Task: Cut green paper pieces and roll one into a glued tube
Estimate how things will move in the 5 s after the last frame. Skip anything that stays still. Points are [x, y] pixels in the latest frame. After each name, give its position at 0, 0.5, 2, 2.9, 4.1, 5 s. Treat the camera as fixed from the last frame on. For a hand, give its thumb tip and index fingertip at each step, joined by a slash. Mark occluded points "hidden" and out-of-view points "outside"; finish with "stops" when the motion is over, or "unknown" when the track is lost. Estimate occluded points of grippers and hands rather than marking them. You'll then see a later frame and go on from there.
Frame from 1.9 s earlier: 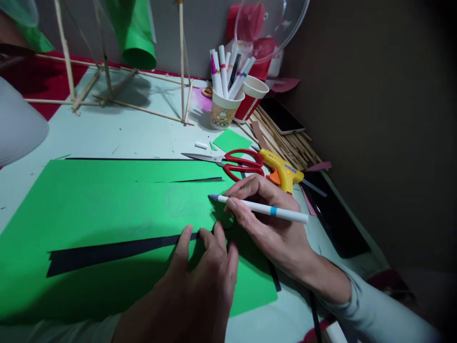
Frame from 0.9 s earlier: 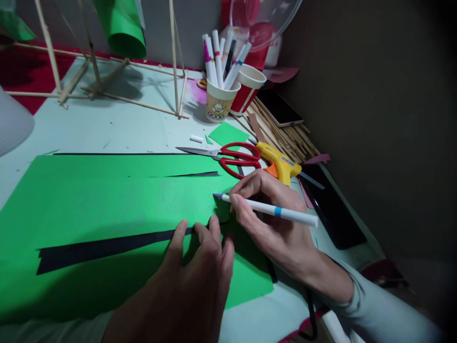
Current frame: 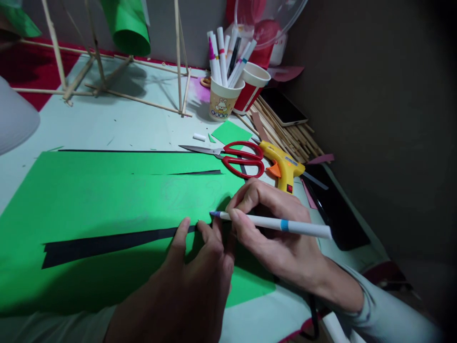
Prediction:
white marker with purple tip: [273, 223] [330, 194] [267, 180] [268, 180] [269, 185] [379, 164]
left hand: [220, 276]/[227, 247] [223, 276]/[236, 238] [228, 279]/[231, 241] [218, 284]/[232, 245] [226, 281]/[235, 241] [239, 312]/[239, 288]
right hand: [229, 214]/[242, 227] [283, 169]/[289, 185] [235, 176]/[245, 185] [235, 175]/[245, 184] [238, 178]/[251, 190] [372, 162]/[372, 148]

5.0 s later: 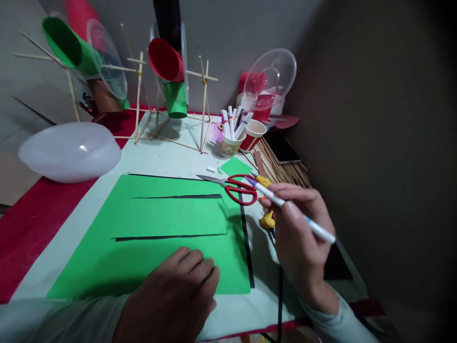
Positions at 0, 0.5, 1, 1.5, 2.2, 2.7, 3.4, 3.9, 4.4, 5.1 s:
white marker with purple tip: [289, 208] [193, 264] [178, 248] [160, 230] [161, 228] [165, 234] [171, 240] [173, 241] [175, 238] [176, 236]
small white marker cap: [211, 170] [211, 170] [211, 170] [211, 170] [206, 178] [198, 190] [191, 199] [189, 202] [190, 203] [196, 199]
left hand: [218, 292]/[222, 279] [183, 287]/[199, 270] unknown
right hand: [288, 206]/[285, 199] [188, 293]/[160, 298] [210, 264]/[192, 243] [263, 167]/[256, 163] [211, 169]/[207, 173] [204, 182]/[202, 184] [197, 194]/[192, 187] [195, 198]/[190, 189] [196, 198]/[189, 190] [197, 195]/[195, 185]

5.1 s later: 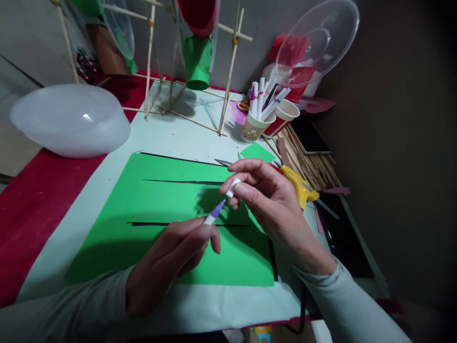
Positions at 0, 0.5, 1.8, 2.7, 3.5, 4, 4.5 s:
white marker with purple tip: [204, 227] [202, 229] [204, 226] [208, 227] [248, 153] [246, 145] [246, 143]
small white marker cap: [233, 188] [236, 187] [230, 198] [216, 213] hidden hidden hidden
left hand: [210, 226]/[214, 254] [207, 225]/[212, 256] [210, 224]/[214, 252] [214, 226]/[214, 256] [230, 258]/[230, 287] [242, 277]/[236, 291] unknown
right hand: [236, 183]/[232, 171] [235, 180]/[238, 174] [236, 196]/[223, 195] [224, 213]/[209, 211] [280, 153]/[273, 150] [262, 163]/[258, 147] [309, 186]/[299, 176]

